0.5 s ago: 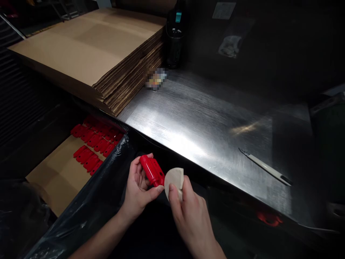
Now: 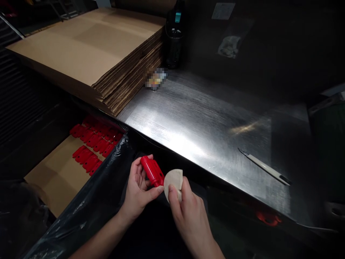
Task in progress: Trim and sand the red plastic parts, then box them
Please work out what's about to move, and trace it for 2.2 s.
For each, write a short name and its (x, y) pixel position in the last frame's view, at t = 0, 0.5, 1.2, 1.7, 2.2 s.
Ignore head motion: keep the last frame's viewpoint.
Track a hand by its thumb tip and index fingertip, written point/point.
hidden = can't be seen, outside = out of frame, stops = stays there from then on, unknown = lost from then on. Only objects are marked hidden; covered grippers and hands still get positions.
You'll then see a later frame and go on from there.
off-white semicircular sanding pad: (173, 183) (172, 185) (170, 181) (172, 179) (233, 134)
left hand: (163, 186)/(146, 159) (161, 186)/(146, 159) (160, 182)/(145, 155) (160, 184)/(145, 156) (145, 179)/(152, 162)
right hand: (173, 186)/(174, 195) (171, 187)/(171, 196) (169, 182)/(169, 189) (169, 184)/(169, 194) (223, 138)/(231, 134)

